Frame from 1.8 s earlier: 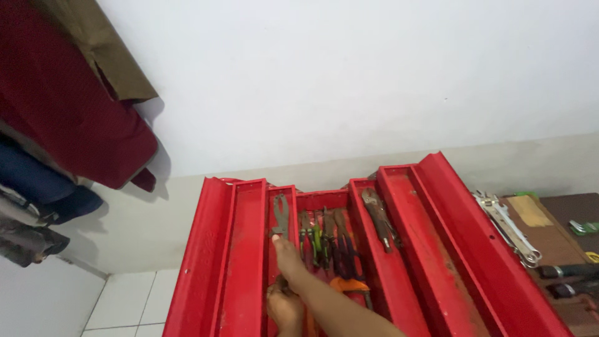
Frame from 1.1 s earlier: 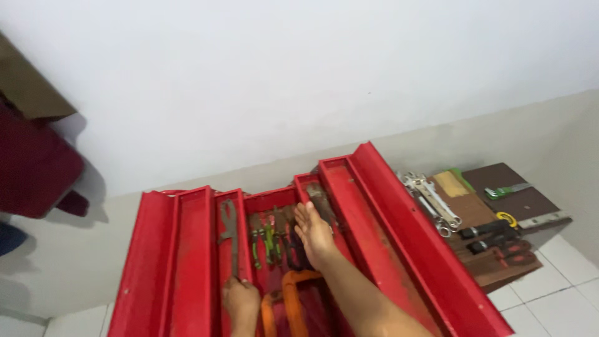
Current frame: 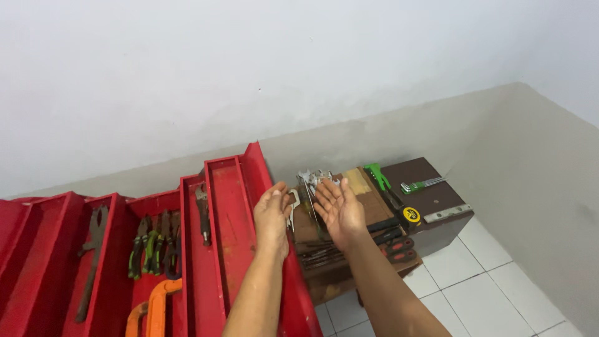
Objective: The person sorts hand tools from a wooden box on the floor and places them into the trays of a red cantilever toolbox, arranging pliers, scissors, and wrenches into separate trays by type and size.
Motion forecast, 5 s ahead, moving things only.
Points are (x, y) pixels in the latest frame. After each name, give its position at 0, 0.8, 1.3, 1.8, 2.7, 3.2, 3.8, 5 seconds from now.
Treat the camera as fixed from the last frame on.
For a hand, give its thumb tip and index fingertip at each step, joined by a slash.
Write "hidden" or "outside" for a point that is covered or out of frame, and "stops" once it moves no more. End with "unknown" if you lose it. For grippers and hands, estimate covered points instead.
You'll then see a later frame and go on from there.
silver locking C-clamp pliers: (292, 212) (292, 212) (284, 221) (284, 223) (291, 206) (305, 198) (315, 186) (163, 264)
left hand: (276, 192)/(282, 184) (283, 183)/(286, 180) (290, 219)/(275, 218) (293, 236)/(278, 227) (300, 212)/(282, 201) (313, 207)/(296, 198) (329, 196)/(307, 182) (162, 286)/(116, 261)
right hand: (346, 180)/(322, 180) (328, 161)/(310, 171) (287, 186)/(283, 184) (289, 200)/(271, 187) (270, 179)/(284, 178) (290, 164)/(292, 171) (296, 155)/(302, 160) (131, 226)/(142, 227)

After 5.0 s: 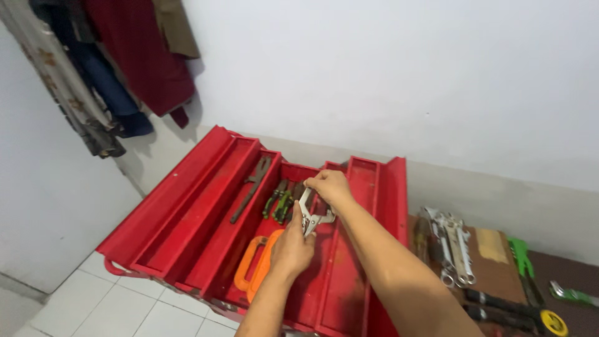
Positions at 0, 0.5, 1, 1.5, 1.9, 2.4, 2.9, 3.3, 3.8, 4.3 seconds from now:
silver locking C-clamp pliers: (311, 221) (275, 210) (259, 199) (252, 204) stops
left hand: (313, 235)/(292, 200) (272, 219)/(258, 190) (253, 205)/(244, 189) (249, 217)/(246, 207) (251, 214)/(245, 206) (250, 212)/(247, 204) (248, 213)/(246, 205) (247, 212)/(245, 204) (247, 215)/(244, 208) (248, 213)/(248, 211)
right hand: (306, 182)/(311, 186) (271, 181)/(278, 182) (253, 173)/(261, 174) (244, 176)/(252, 180) (248, 178)/(259, 180) (257, 182)/(262, 185) (270, 176)/(272, 174) (267, 184)/(269, 182) (267, 184)/(271, 183) (268, 180)/(272, 178)

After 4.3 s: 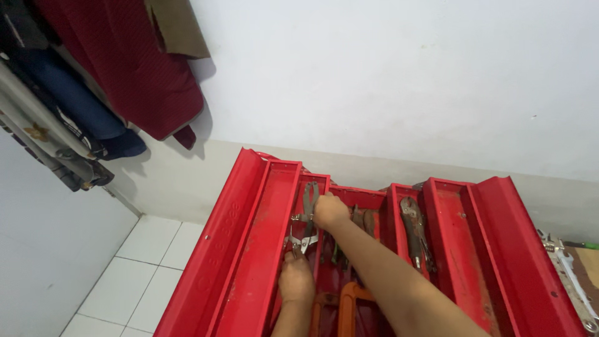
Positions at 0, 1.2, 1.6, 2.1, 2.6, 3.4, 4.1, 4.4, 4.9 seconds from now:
left hand: (299, 259)/(296, 254) (296, 262)/(291, 241) (327, 232)/(323, 218) (414, 218)/(415, 209) (571, 254)/(563, 242) outside (577, 285)/(572, 280) (553, 275)/(553, 273) (486, 263)/(488, 264)
right hand: (318, 212)/(321, 208) (295, 241)/(296, 217) (359, 216)/(351, 207) (563, 251)/(503, 229) outside outside outside outside (562, 270)/(536, 276)

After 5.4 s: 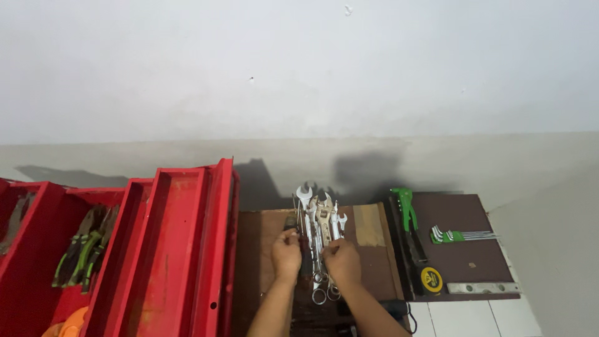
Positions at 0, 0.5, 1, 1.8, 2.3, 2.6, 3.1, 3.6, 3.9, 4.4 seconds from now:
large adjustable wrench: (326, 239) (326, 239) (330, 238) (335, 236) (344, 230) (328, 240) (248, 320) outside outside (132, 279)
left hand: (294, 233)/(296, 232) (313, 236)/(313, 237) (323, 239)/(327, 244) (331, 236)/(334, 234) (339, 219)/(343, 211) (316, 218)/(320, 209) (236, 276)/(240, 257) (121, 324)/(131, 304) (99, 315)/(110, 294) (159, 244)/(167, 231)
right hand: (324, 249)/(330, 250) (326, 250)/(337, 242) (324, 246)/(337, 248) (330, 249)/(341, 247) (346, 235)/(341, 234) (335, 259)/(323, 251) outside/(246, 330) outside outside (101, 324)/(111, 301)

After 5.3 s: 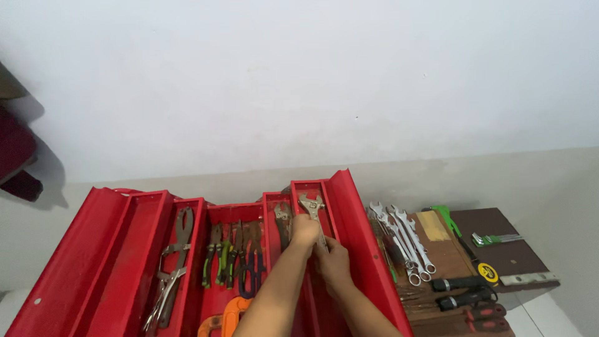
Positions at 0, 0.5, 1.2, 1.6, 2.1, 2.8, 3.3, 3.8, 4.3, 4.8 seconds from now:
left hand: (313, 226)/(319, 226) (317, 224)/(318, 220) (319, 225)/(319, 221) (323, 229)/(319, 224) (327, 231)/(320, 226) (342, 205)/(334, 202) (410, 217)/(415, 218) (426, 233)/(430, 231) (405, 240)/(413, 240) (404, 243)/(410, 248)
right hand: (314, 243)/(311, 240) (315, 236)/(310, 241) (306, 250)/(319, 236) (315, 248)/(317, 239) (306, 255)/(318, 231) (351, 240)/(343, 233) (439, 243)/(426, 238) (448, 249)/(436, 244) (425, 255)/(421, 252) (419, 260)/(424, 254)

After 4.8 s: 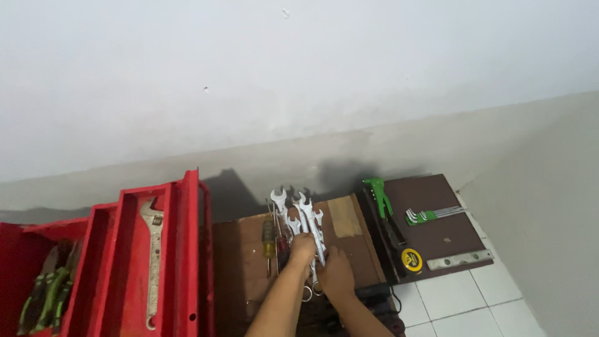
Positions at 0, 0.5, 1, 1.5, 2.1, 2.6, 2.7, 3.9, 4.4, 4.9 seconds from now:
silver combination wrench: (314, 234) (316, 233) (319, 229) (286, 233) (182, 297) (114, 281) (116, 275) (130, 252) (126, 255) (119, 257)
left hand: (311, 239)/(317, 245) (318, 240)/(319, 240) (322, 229)/(325, 227) (284, 219)/(290, 213) (181, 275)/(191, 259) (125, 286)/(138, 274) (129, 283)/(142, 272) (135, 275)/(154, 273) (116, 270)/(150, 269) (116, 274)/(149, 276)
right hand: (319, 264)/(327, 256) (324, 262)/(335, 254) (326, 260)/(330, 251) (294, 290)/(289, 266) outside outside/(118, 321) outside/(117, 316) (149, 268)/(150, 270) (135, 287)/(151, 277) (134, 291)/(145, 284)

